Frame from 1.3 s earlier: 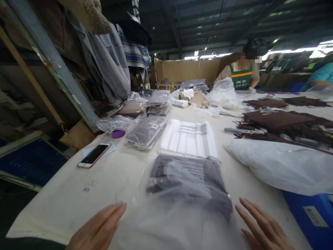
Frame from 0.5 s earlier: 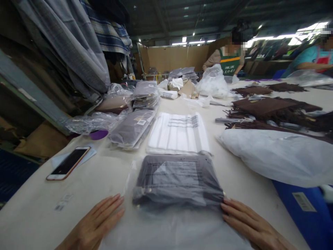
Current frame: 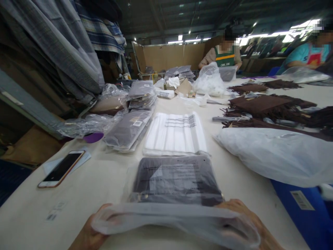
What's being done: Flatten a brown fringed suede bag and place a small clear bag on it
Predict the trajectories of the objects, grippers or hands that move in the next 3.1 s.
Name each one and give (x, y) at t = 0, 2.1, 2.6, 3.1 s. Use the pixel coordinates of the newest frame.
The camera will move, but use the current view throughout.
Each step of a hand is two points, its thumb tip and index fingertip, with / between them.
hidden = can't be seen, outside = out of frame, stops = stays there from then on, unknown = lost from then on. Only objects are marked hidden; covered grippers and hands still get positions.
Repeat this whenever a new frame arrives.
right hand: (224, 225)/(217, 219) outside outside unknown

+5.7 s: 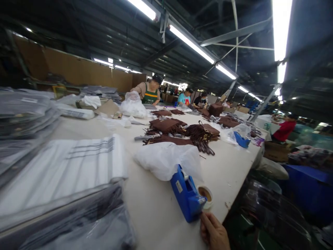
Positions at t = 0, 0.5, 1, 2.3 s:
right hand: (199, 216)/(198, 223) outside outside outside

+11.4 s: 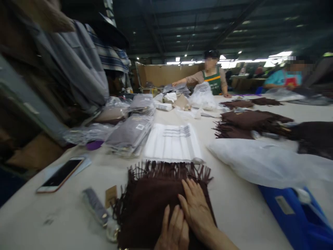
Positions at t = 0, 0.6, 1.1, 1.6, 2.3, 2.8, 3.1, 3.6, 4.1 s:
brown fringed suede bag: (161, 207) (170, 204) (172, 202) (172, 207) (169, 202) (172, 203) (175, 205) (174, 205) (175, 186)
left hand: (185, 233)/(191, 223) (108, 201)/(115, 199) (99, 211)/(113, 206) (113, 236)/(108, 242) (121, 196)/(142, 193) (155, 203)/(153, 184) (181, 215)/(173, 187) (131, 184)/(129, 187) (148, 172)/(147, 182)
right hand: (182, 196)/(184, 182) (186, 201)/(181, 191) (189, 202)/(181, 195) (188, 200)/(180, 193) (184, 199)/(180, 186) (182, 198)/(182, 182) (182, 198)/(181, 184) (225, 184)/(221, 185) (208, 173)/(202, 182)

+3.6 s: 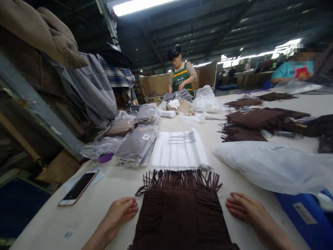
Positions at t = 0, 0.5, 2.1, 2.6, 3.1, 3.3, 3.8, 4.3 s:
brown fringed suede bag: (181, 215) (180, 196) (184, 233) (183, 232) (186, 234) (187, 233) (186, 221) (186, 219)
left hand: (137, 195)/(136, 199) (153, 183)/(152, 192) (119, 236)/(119, 231) outside outside outside outside/(132, 247) outside/(147, 248)
right hand: (231, 191)/(228, 192) (212, 180)/(207, 190) unknown

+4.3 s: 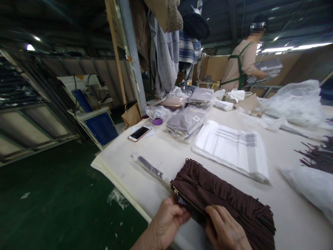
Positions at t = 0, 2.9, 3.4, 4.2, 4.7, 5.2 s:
brown fringed suede bag: (221, 205) (231, 208) stops
small clear plastic bag: hidden hidden hidden hidden outside (240, 197)
right hand: (211, 219)/(202, 212) outside unknown

